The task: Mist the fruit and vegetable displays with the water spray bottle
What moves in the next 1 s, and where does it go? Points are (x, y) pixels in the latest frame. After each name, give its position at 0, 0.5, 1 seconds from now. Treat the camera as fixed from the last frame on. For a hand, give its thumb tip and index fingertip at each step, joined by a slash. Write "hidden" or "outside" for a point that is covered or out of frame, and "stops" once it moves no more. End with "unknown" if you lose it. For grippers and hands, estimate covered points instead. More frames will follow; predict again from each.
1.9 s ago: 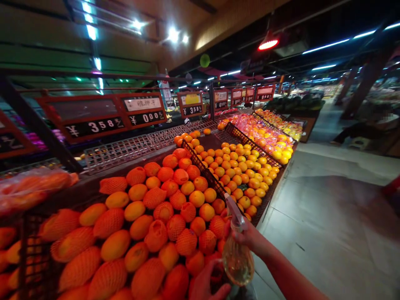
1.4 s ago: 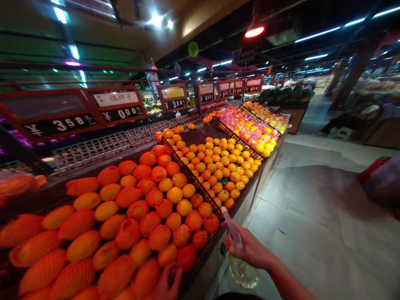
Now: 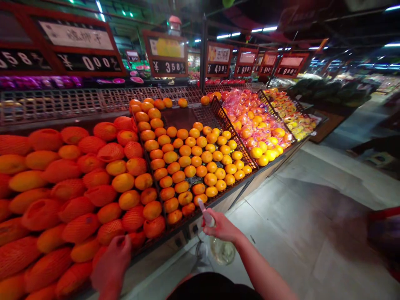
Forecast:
clear spray bottle with white trigger: (219, 242) (258, 197) (247, 190)
right hand: (200, 233)/(205, 224) (254, 176)/(254, 179) (237, 171)/(238, 176)

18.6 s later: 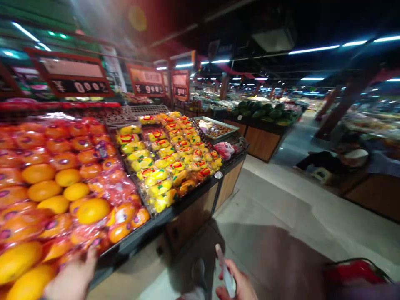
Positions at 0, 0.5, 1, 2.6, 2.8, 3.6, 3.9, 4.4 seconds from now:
clear spray bottle with white trigger: (223, 279) (194, 217) (181, 217) (179, 190) (184, 186) (227, 165) (227, 165) (194, 166)
right hand: (215, 296)/(217, 275) (190, 224)/(188, 215) (177, 230)/(171, 219) (168, 172)/(159, 180) (171, 170)/(168, 176) (226, 150)/(223, 155) (226, 151)/(221, 156) (183, 155)/(180, 159)

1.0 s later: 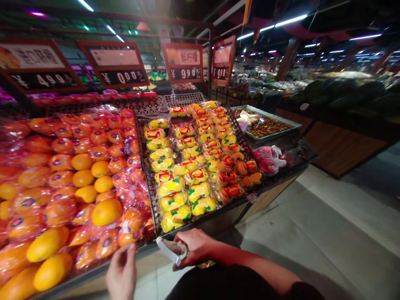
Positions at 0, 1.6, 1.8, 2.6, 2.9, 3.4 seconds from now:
clear spray bottle with white trigger: (186, 253) (188, 219) (196, 214) (270, 194) (270, 193) (215, 188)
left hand: (135, 244)/(131, 248) (196, 236)/(187, 225) (201, 228)/(193, 219) (279, 210)/(266, 196) (282, 210)/(266, 195) (225, 198)/(213, 191)
right hand: (175, 277)/(174, 249) (172, 200)/(167, 200) (181, 193)/(179, 193) (273, 170)/(265, 174) (274, 170)/(262, 173) (202, 171)/(199, 172)

